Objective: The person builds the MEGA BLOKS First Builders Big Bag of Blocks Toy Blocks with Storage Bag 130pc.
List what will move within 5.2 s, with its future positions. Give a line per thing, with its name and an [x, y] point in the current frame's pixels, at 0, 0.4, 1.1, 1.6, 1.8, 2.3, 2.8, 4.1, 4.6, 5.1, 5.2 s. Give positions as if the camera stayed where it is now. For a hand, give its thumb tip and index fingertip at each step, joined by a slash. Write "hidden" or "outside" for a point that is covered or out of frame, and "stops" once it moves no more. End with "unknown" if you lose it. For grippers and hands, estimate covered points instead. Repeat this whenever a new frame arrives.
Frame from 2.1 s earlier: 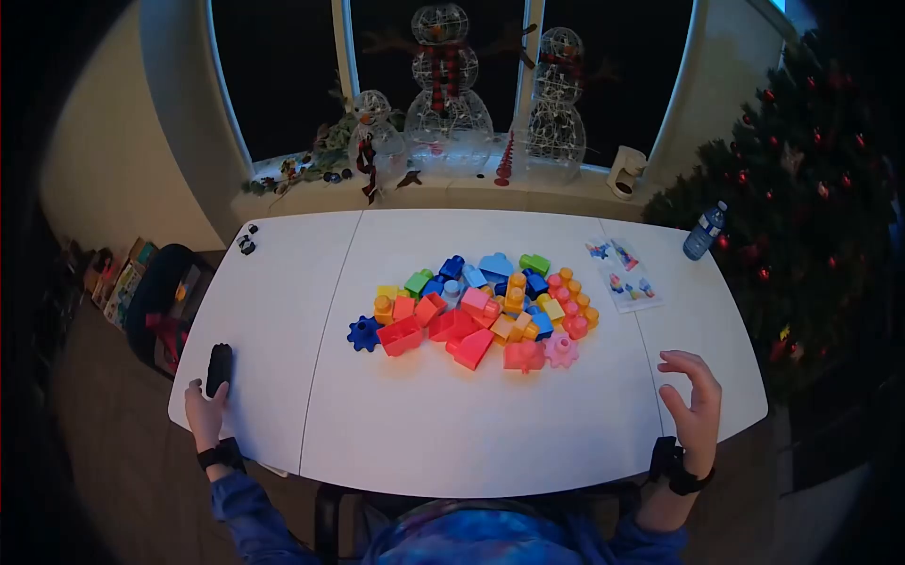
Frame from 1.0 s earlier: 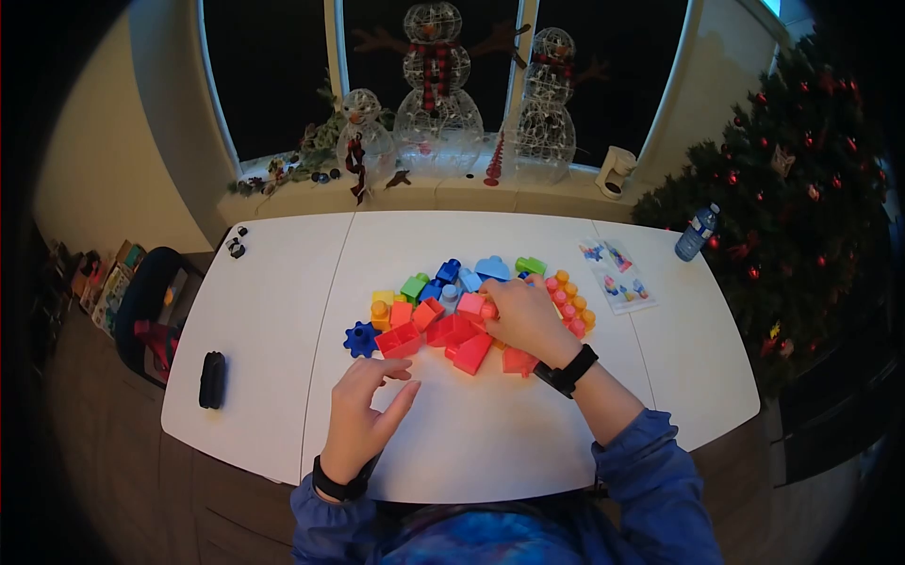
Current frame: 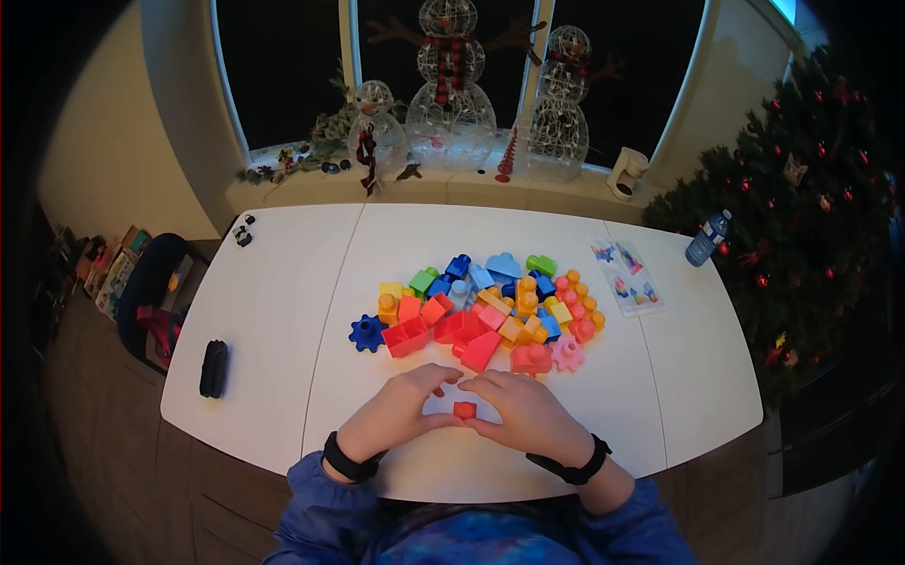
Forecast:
pink single-stud block: [436, 308] [440, 302] [498, 361] [494, 411] [490, 406] stops
pink single-stud block: [409, 308] [409, 308] [409, 308] [409, 308] [409, 308] [409, 308] hidden [513, 403] stops
left hand: [458, 411]/[458, 381] [440, 315]/[439, 289] [477, 388]/[481, 344] [467, 423]/[469, 402] [468, 418]/[468, 398] [439, 313]/[426, 300] [427, 310]/[416, 292] [480, 417]/[478, 394] stops
right hand: [471, 417]/[469, 391] [487, 417]/[485, 387] [501, 384]/[512, 341] [499, 421]/[499, 405] [491, 415]/[491, 402] [497, 405]/[501, 377] [504, 406]/[506, 381] [512, 415]/[510, 399] [504, 414]/[503, 397] stops

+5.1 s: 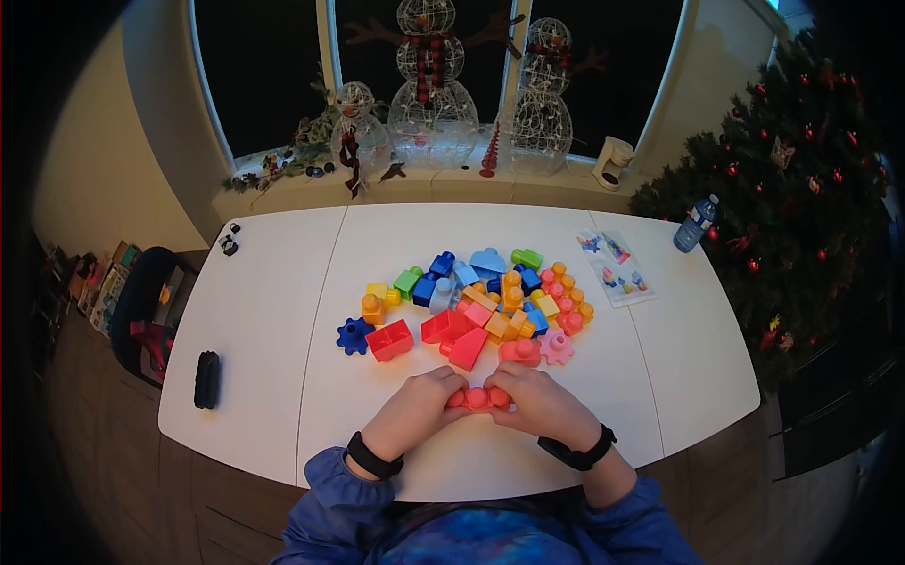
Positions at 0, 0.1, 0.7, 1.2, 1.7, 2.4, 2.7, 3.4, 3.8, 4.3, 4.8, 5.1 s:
pink single-stud block: [475, 314] [475, 314] [467, 309] [478, 293] [526, 393] stops
red sloped block: [465, 349] [465, 349] [465, 349] [465, 349] [465, 349] [465, 349] [476, 348] [486, 363] [479, 392] [432, 433] [440, 424] [441, 427]
left hand: [467, 413]/[465, 389] [468, 412]/[465, 385] [442, 403]/[431, 380] [440, 408]/[430, 381] [462, 417]/[460, 383] [469, 393]/[461, 365] [484, 351]/[475, 331] [457, 355]/[464, 337] [461, 410]/[472, 372] [424, 446]/[433, 420] [436, 438]/[429, 410] [426, 397]/[409, 364]
right hand: [492, 412]/[490, 391] [493, 410]/[489, 387] [477, 316]/[477, 312] [481, 305]/[479, 280] [529, 407]/[518, 383] [513, 412]/[510, 378] [518, 404]/[520, 368] [499, 391]/[506, 340] [495, 392]/[497, 356] [503, 405]/[507, 383] [525, 398]/[531, 379] [528, 397]/[534, 380]

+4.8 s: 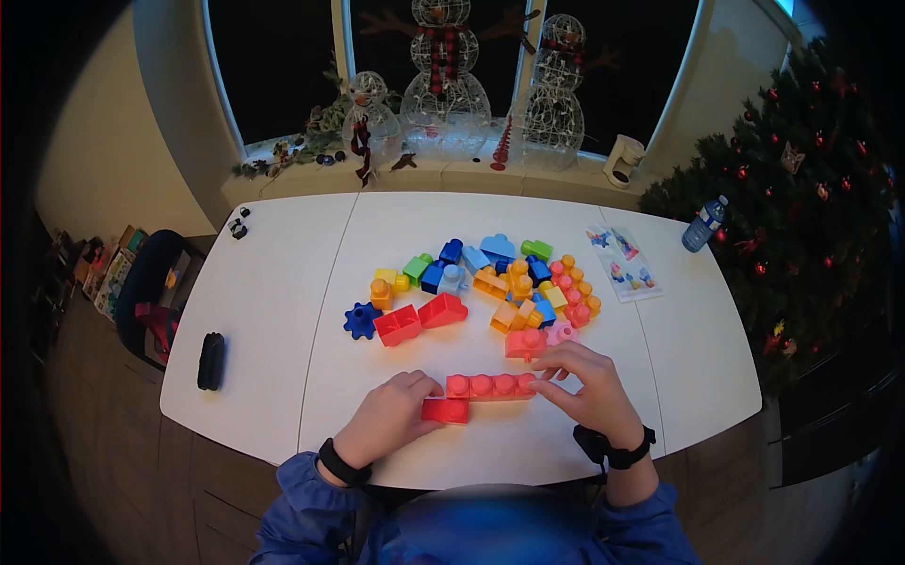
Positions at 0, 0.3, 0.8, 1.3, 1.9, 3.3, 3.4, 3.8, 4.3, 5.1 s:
red sloped block: [445, 410] [446, 412] [446, 412] [446, 412] [450, 409] [450, 405] [449, 404] [450, 407] [457, 406] [459, 394]
red two-stud block: [397, 326] [397, 326] [400, 322] [483, 376] [493, 409] [495, 408] [495, 408] [495, 408] [495, 408] [495, 395]
red sloped block: [443, 311] [443, 311] [443, 311] [443, 311] [443, 311] [528, 374] [543, 393] [537, 408] [534, 406] [528, 394]
left hand: [440, 424]/[434, 397] [432, 382]/[417, 349] [404, 337]/[394, 311] [467, 410]/[460, 357] [456, 422]/[464, 371] [481, 414]/[477, 356] [470, 416]/[465, 358] [464, 423]/[463, 370] [475, 424]/[472, 369] [473, 407]/[473, 364]
right hand: [531, 386]/[538, 367] [534, 386]/[541, 369] [525, 388]/[530, 364] [507, 386]/[511, 354] [504, 422]/[512, 400] [539, 388]/[545, 354] [554, 407]/[553, 378] [535, 423]/[539, 399] [522, 425]/[517, 372] [513, 412]/[509, 364]

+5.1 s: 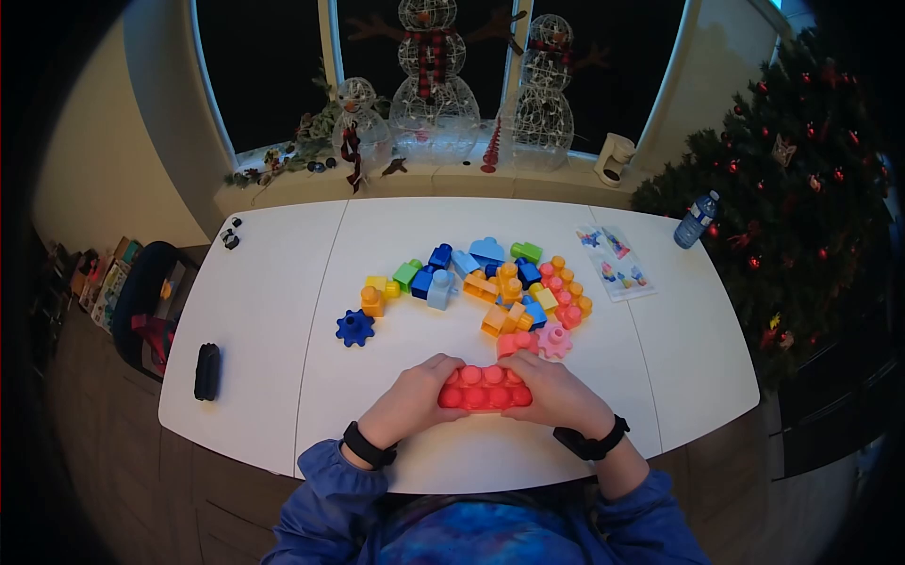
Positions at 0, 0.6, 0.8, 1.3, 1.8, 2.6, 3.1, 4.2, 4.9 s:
red sloped block: [451, 398] [434, 386] stops
orange single-stud block: [372, 301] [372, 301] [372, 301] [375, 300] [444, 365] [370, 328] stops
long orange four-stud block: [573, 284] [573, 284] [573, 284] [573, 284] [573, 284] [572, 282] [584, 265] [483, 372] [484, 370]
left hand: [466, 411]/[464, 368] [395, 368]/[377, 337] [377, 337]/[367, 309] [372, 307]/[370, 288] [439, 375]/[438, 351] [377, 333]/[370, 310] [406, 355]/[400, 329] [440, 386]/[440, 365] [441, 385]/[436, 357]
right hand: [506, 415]/[500, 368] [537, 407]/[543, 362] [538, 400]/[543, 363] [539, 399]/[543, 368] [535, 398]/[538, 369] [585, 306]/[590, 292] [600, 296]/[604, 282] [524, 382]/[508, 359] [569, 318]/[578, 308]

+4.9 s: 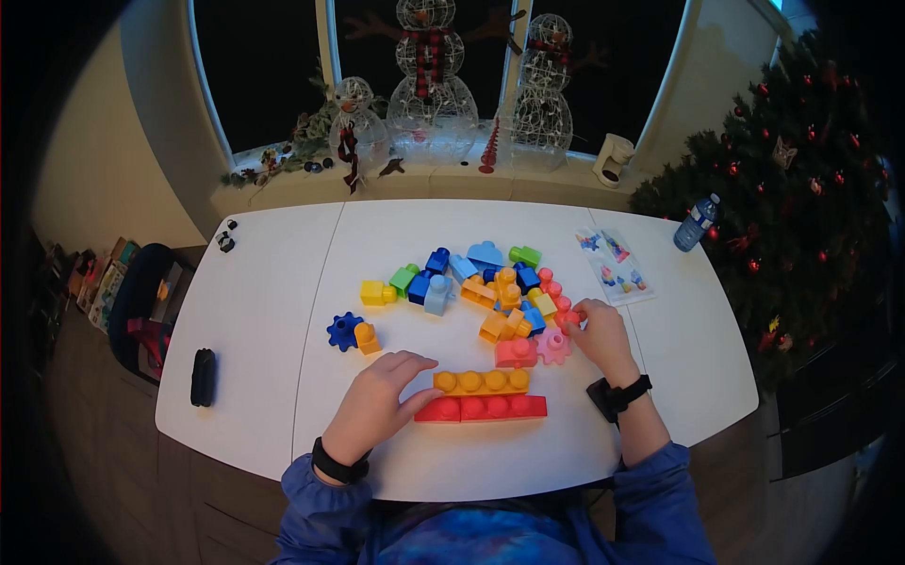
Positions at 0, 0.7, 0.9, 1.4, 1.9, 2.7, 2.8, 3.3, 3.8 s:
orange single-stud block: [368, 338] [368, 338] [368, 338] [368, 338] [368, 338] [371, 337] [394, 340] [443, 376] [442, 379]
long pink four-stud block: [559, 298] [487, 397] [482, 402] stops
left hand: [438, 394]/[433, 367] [438, 414]/[436, 375] [438, 415]/[439, 394] [437, 419]/[438, 403] [450, 421]/[443, 371] [370, 352]/[367, 321] [388, 356]/[389, 325] [433, 393]/[442, 360] [451, 420]/[449, 361]
right hand: [568, 324]/[577, 314] [531, 404]/[523, 386] [528, 413]/[525, 395] [524, 416]/[525, 404] [519, 418]/[513, 368] [518, 417]/[510, 371] [517, 417]/[509, 370] [515, 418]/[508, 371] [523, 359]/[525, 322]

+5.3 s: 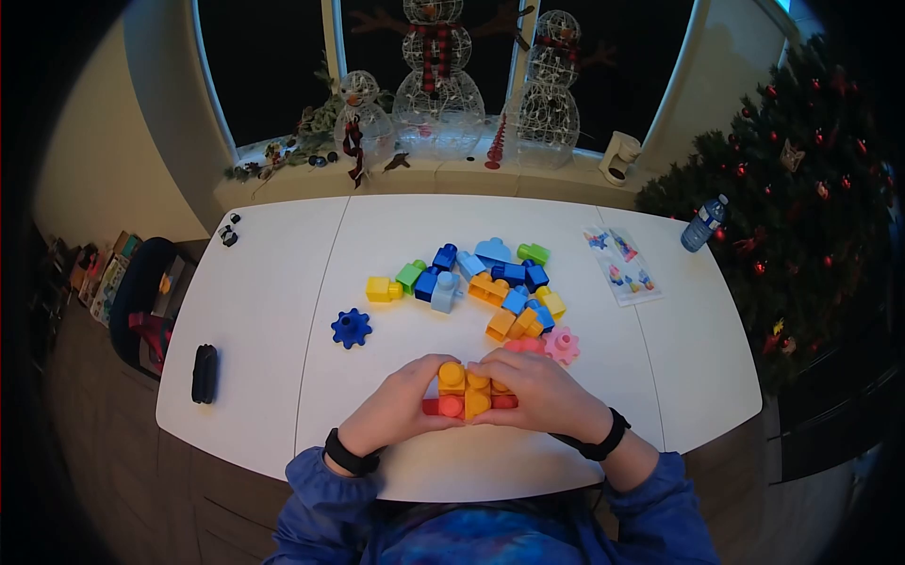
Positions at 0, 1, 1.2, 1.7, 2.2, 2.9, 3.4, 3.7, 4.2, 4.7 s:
orange two-stud block: [525, 325] [525, 325] [529, 324] [512, 388] [505, 392] stops
orange single-stud block: [499, 325] [499, 325] [499, 325] [499, 325] [499, 325] [499, 325] [499, 325] [498, 325] [526, 324] [530, 376]
right hand: [477, 424]/[470, 369] [534, 334]/[528, 304] [536, 331]/[531, 301] [512, 384]/[499, 364] [502, 408]/[497, 361] [500, 417]/[494, 358] [514, 355]/[504, 325] [514, 327]/[497, 314] [526, 345]/[524, 306] [528, 399]/[522, 367]

